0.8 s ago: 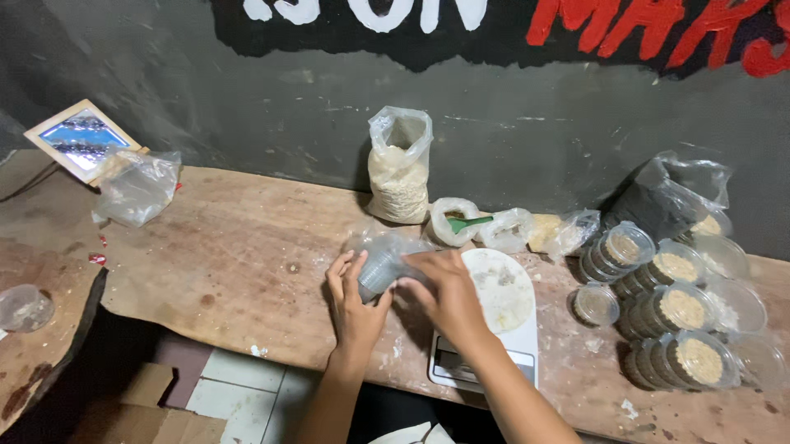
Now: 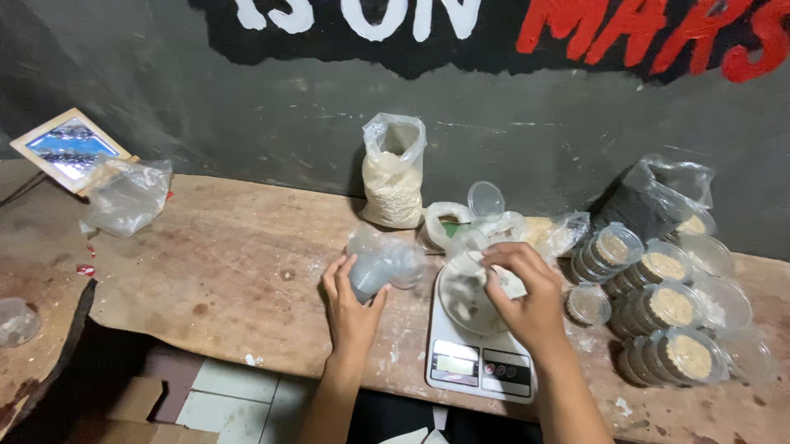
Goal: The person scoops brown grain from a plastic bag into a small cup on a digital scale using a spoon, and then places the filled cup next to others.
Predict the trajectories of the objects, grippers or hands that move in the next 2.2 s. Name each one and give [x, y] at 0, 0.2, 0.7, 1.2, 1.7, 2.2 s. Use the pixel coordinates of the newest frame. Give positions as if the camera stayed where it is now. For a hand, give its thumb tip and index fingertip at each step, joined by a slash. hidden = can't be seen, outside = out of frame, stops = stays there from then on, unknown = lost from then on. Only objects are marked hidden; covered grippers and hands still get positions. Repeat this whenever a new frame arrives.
stack of clear plastic cups in a plastic sleeve: [375, 268] [375, 267] [386, 251] stops
small clear plastic cup with hinged lid: [475, 269] [482, 286] [454, 280] [378, 231] [378, 264] [379, 268]
left hand: [386, 290]/[354, 256] [386, 288]/[351, 258] [436, 270]/[416, 242] [367, 223]/[349, 210] [362, 253]/[349, 236] [362, 261]/[348, 244]
right hand: [483, 270]/[479, 265] [494, 294]/[505, 293] [491, 315]/[492, 311] [458, 337]/[453, 291] [448, 308]/[449, 271] [449, 302]/[455, 267]

